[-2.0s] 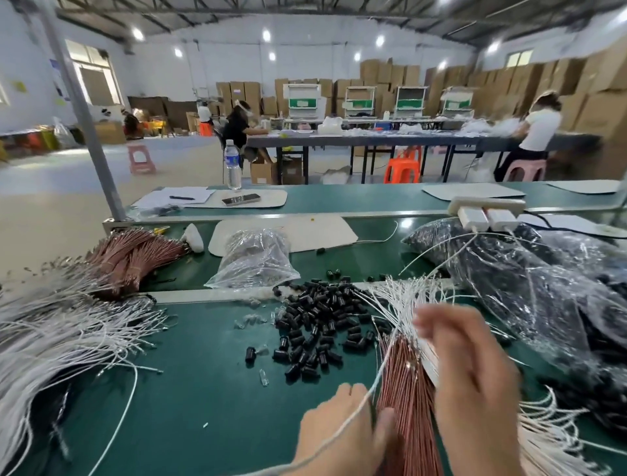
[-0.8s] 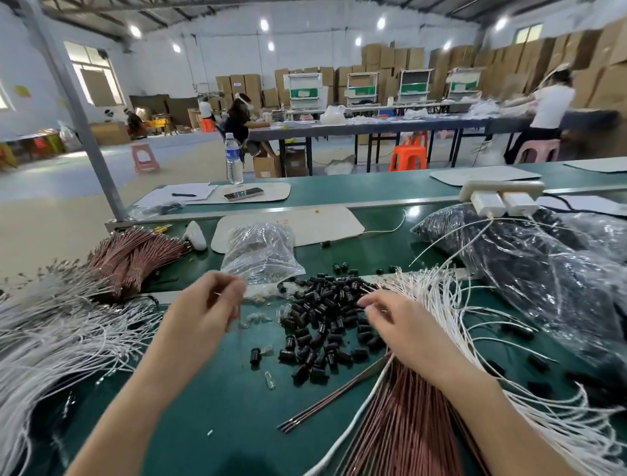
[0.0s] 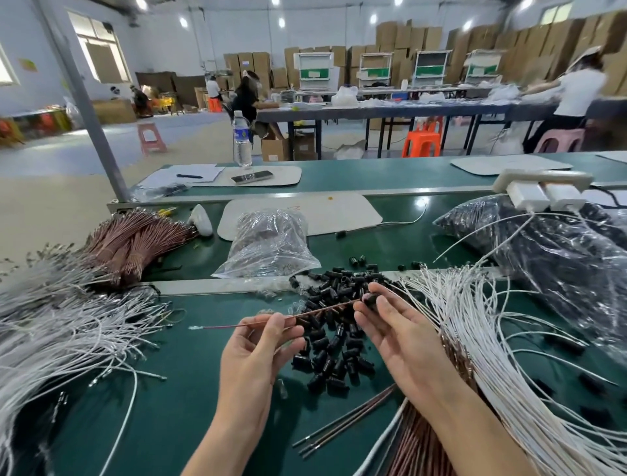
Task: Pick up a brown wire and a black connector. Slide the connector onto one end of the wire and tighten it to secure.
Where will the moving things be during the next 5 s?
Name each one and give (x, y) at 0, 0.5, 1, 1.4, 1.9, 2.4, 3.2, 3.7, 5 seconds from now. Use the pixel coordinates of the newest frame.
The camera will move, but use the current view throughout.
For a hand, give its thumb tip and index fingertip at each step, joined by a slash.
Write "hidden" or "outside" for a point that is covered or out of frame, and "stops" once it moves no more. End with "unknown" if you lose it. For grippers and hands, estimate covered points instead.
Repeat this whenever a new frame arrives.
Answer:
thin brown wire: (278, 318) (280, 321) (281, 323) (277, 317) (276, 320) (279, 322) (319, 335) (341, 324) (520, 292)
black plastic connector: (370, 298) (372, 306) (362, 309) (359, 309) (358, 310) (361, 309) (342, 325) (346, 322) (487, 296)
left hand: (275, 316)/(280, 317) (280, 319)/(280, 320) (285, 322)/(281, 321) (276, 324)/(273, 320) (275, 324)/(271, 317) (278, 322)/(279, 319) (325, 341)/(323, 334) (330, 348)/(330, 339) (423, 319)/(426, 335)
right hand: (376, 302)/(363, 289) (379, 314)/(367, 297) (368, 318)/(358, 300) (365, 322)/(353, 302) (364, 323)/(354, 302) (367, 321)/(358, 299) (351, 330)/(339, 309) (353, 325)/(341, 307) (487, 292)/(482, 278)

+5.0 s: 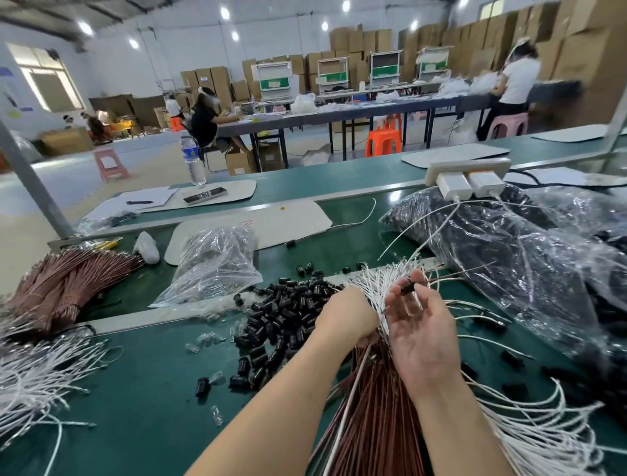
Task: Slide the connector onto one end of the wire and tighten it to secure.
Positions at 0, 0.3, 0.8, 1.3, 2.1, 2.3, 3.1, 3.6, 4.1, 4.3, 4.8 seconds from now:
thin brown wire: (436, 280) (433, 272) (331, 281) (342, 284) (346, 283) (361, 286) (374, 304) (370, 304) (353, 308) (346, 311) (297, 336)
black plastic connector: (409, 288) (403, 284) (304, 320) (321, 320) (330, 311) (327, 306) (325, 306) (327, 303) (314, 309) (307, 313) (258, 351)
thin white wire: hidden (351, 285) (226, 312) (229, 347) (191, 356) (189, 355) (182, 361) (180, 361) (181, 361) (177, 360) (205, 359)
left hand: (362, 318)/(364, 333) (325, 240)/(335, 257) (147, 315)/(172, 317) (125, 355)/(144, 353) (224, 347)/(238, 343) (220, 345)/(234, 346) (211, 350)/(220, 353) (213, 348)/(221, 352) (216, 345)/(233, 356) (217, 342)/(235, 355) (243, 352)/(257, 344)
right hand: (408, 284)/(403, 271) (404, 277)/(397, 268) (305, 317)/(289, 302) (322, 312)/(309, 296) (332, 304)/(319, 300) (330, 306)/(323, 295) (326, 310)/(322, 297) (330, 306)/(324, 295) (319, 312)/(312, 298) (313, 314)/(302, 303) (266, 346)/(262, 334)

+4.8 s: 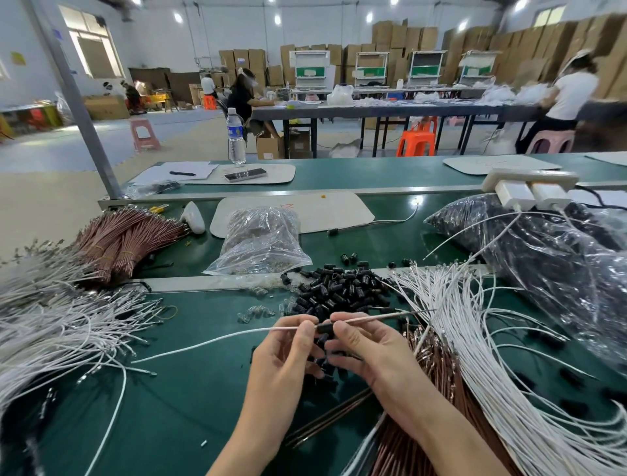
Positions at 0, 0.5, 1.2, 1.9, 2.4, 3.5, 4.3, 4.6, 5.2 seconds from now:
thin brown wire: (364, 320) (358, 312) (327, 299) (400, 310) (402, 304) (397, 302) (402, 317) (399, 312) (400, 309)
black plastic connector: (324, 329) (307, 319) (272, 308) (339, 317) (348, 320) (343, 326) (345, 328) (345, 325) (351, 317)
thin white wire: (274, 329) (290, 319) (398, 281) (434, 309) (440, 307) (419, 310) (427, 315) (426, 310) (427, 309)
left hand: (311, 327)/(322, 322) (294, 321)/(309, 310) (261, 311)/(278, 305) (309, 324)/(316, 316) (310, 328)/(319, 324) (317, 334)/(327, 339) (320, 337)/(329, 343) (321, 339)/(329, 348) (317, 338)/(325, 347)
right hand: (336, 324)/(327, 314) (362, 307)/(350, 300) (494, 275)/(469, 267) (354, 310)/(341, 305) (363, 304)/(348, 301) (360, 304)/(349, 312) (324, 332)/(322, 324) (327, 333)/(328, 321) (338, 320)/(332, 305)

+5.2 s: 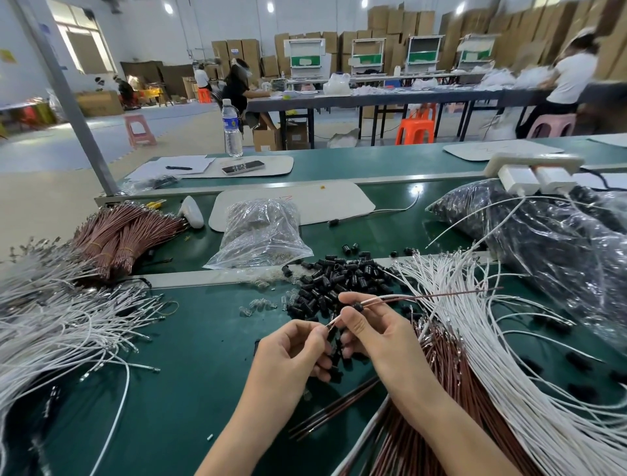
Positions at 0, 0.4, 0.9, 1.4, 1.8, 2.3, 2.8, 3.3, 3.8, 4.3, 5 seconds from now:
thin brown wire: (404, 298) (408, 306) (425, 302) (427, 309) (418, 308) (415, 306) (415, 305) (415, 307) (413, 309) stops
black plastic connector: (355, 308) (359, 313) (379, 300) (387, 300) (373, 304) (371, 303) (372, 303) (372, 303) (370, 306) stops
thin white wire: (431, 297) (435, 301) (456, 297) (455, 307) (445, 305) (440, 303) (441, 303) (440, 302) (438, 305) (437, 308) (434, 308)
left hand: (321, 329)/(329, 338) (326, 328)/(337, 334) (256, 316)/(252, 305) (278, 297)/(277, 296) (329, 320)/(331, 314) (333, 319)/(333, 315) (332, 318)/(336, 305) (330, 319)/(334, 304) stops
right hand: (341, 311)/(335, 296) (330, 323)/(322, 325) (348, 306)/(340, 311) (360, 304)/(348, 306) (348, 308)/(337, 311) (346, 308)/(334, 310) (347, 306)/(335, 310) (346, 307)/(334, 310) (345, 311)/(332, 311) stops

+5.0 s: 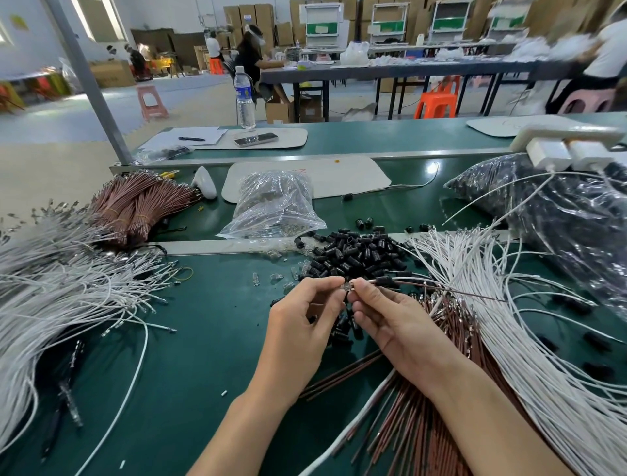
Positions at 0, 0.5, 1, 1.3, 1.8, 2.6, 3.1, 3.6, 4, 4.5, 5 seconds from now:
thin brown wire: (428, 287) (427, 286) (426, 288) (426, 289) (428, 294) (415, 288) (425, 290) (424, 289) (418, 289) stops
black plastic connector: (384, 282) (383, 281) (382, 282) (382, 282) (377, 284) (366, 278) (349, 286) (347, 284) (330, 293) (321, 293) (317, 290)
thin white wire: (455, 285) (453, 284) (452, 285) (452, 284) (452, 290) (441, 285) (447, 281) (446, 293) (442, 292) (445, 288) (442, 292)
small clear plastic insert: (347, 287) (345, 288) (346, 290) (344, 287) (343, 289) (332, 282) (339, 288) hidden hidden hidden hidden
left hand: (342, 293)/(345, 280) (341, 296)/(343, 281) (341, 297)/(348, 280) (345, 300)/(347, 271) (339, 297)/(342, 284) (331, 287)/(332, 279) (338, 295)/(341, 283) (339, 292)/(341, 281) (344, 288)/(342, 289) (333, 285)/(334, 291) (331, 278)/(323, 304)
right hand: (358, 284)/(348, 288) (357, 284)/(347, 288) (353, 287)/(342, 289) (354, 284)/(341, 286) (354, 285)/(338, 290) (376, 272)/(358, 274) (359, 279)/(340, 277) (358, 282)/(351, 270) (352, 285)/(340, 282) stops

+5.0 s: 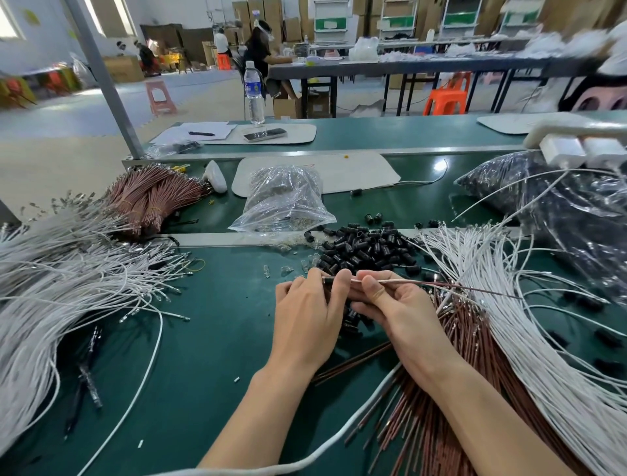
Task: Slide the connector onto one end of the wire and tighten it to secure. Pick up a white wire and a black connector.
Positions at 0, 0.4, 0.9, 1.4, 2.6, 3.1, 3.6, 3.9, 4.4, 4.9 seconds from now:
thin brown wire: (427, 284) (425, 282) (391, 270) (395, 162) (402, 205) stops
black plastic connector: (328, 282) (325, 284) (298, 272) (296, 181) (348, 208) stops
thin white wire: (453, 286) (453, 284) (418, 274) (420, 155) (414, 203) stops
thin brown wire: hidden hidden hidden hidden (370, 352) (330, 287) (295, 231) (273, 257) (284, 251) (287, 254)
left hand: (343, 270)/(334, 296) (336, 272)/(334, 302) (309, 258)/(316, 286) (304, 180)/(310, 176) (402, 333)/(388, 330) (362, 281)/(357, 284) (260, 228)/(267, 224) (256, 257)/(259, 254) (258, 249)/(260, 252) (268, 254)/(271, 252)
right hand: (368, 277)/(352, 273) (366, 276)/(347, 277) (382, 267)/(366, 261) (453, 140)/(439, 136) (449, 225)/(433, 213) (441, 231)/(425, 220) (351, 282)/(349, 275) (342, 287)/(341, 284) (381, 248)/(370, 231) (380, 250)/(374, 242)

